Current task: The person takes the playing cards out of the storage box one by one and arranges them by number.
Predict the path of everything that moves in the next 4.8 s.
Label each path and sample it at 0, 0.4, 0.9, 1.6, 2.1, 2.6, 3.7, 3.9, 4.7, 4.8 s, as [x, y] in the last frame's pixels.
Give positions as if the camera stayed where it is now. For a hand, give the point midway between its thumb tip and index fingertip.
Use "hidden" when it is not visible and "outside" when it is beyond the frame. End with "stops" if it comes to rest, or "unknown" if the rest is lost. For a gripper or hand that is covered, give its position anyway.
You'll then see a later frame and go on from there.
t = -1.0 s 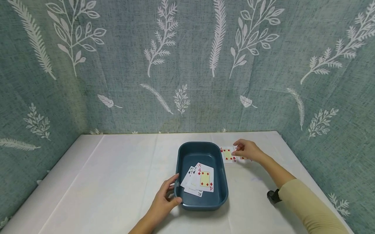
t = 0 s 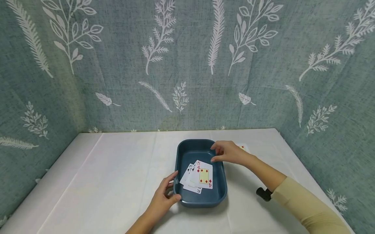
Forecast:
four of diamonds playing card: [204, 176] [204, 176] [204, 176] [201, 178] [198, 175] [198, 170] [215, 156] [219, 154] [237, 150] [239, 150]
right hand: [206, 155] [200, 164] [200, 174] [197, 169] [195, 164] [196, 158] [212, 145] [217, 143] [234, 140] [236, 140]

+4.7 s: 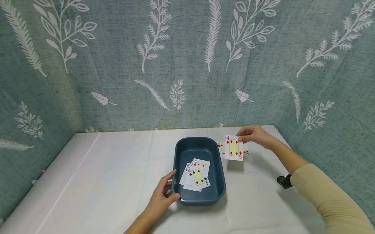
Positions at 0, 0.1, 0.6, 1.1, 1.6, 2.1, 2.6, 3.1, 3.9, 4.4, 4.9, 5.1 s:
four of diamonds playing card: [234, 148] [236, 148] [248, 146] [257, 145] [260, 146] [258, 146] stops
right hand: [232, 138] [234, 137] [245, 136] [253, 134] [257, 137] [254, 138] [253, 139] [252, 140] [250, 138] [244, 135] [232, 132] [228, 132]

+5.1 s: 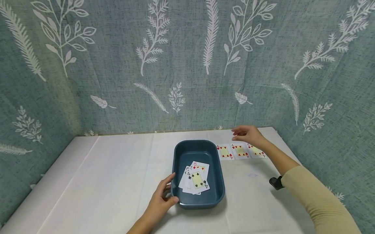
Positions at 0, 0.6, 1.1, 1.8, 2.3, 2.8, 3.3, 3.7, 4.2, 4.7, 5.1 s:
four of spades playing card: [197, 179] [197, 179] [197, 179] [197, 179] [197, 179] [198, 180] [199, 180] [196, 176] [193, 171] [193, 165] [194, 160]
right hand: [227, 134] [217, 139] [205, 149] [192, 163] [191, 170] [193, 175] [194, 173] [192, 166] [190, 161] [191, 155] [193, 150]

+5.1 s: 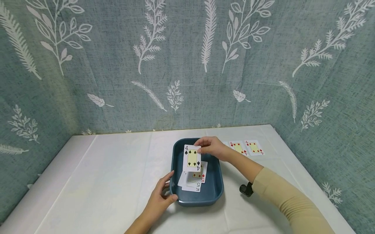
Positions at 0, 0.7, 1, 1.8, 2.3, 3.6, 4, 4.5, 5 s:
four of spades playing card: [192, 158] [203, 149] [209, 147] [227, 146] [238, 142] [261, 139] [269, 140] [275, 145] [273, 144]
right hand: [191, 148] [201, 139] [207, 138] [224, 136] [235, 133] [258, 130] [266, 132] [272, 136] [269, 136]

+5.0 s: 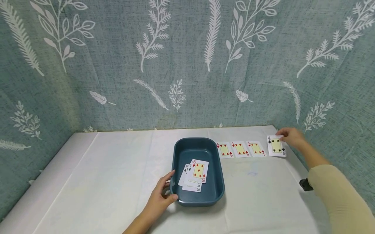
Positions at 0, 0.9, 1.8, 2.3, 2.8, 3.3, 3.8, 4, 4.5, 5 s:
right hand: [272, 137] [268, 138] [267, 140] [267, 139] [257, 135] [247, 133] [239, 133] [235, 134] [223, 137] [211, 140]

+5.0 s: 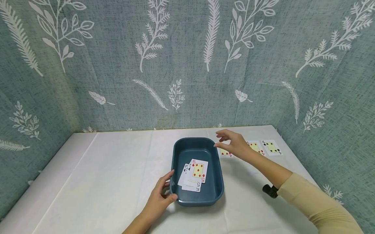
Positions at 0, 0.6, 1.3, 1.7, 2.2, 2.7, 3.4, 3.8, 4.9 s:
five of diamonds playing card: [198, 170] [198, 170] [198, 170] [198, 171] [197, 171] [197, 170] [192, 169] [191, 167] [194, 161]
right hand: [210, 140] [197, 148] [192, 162] [192, 165] [194, 167] [192, 167] [188, 161] [187, 158] [193, 151]

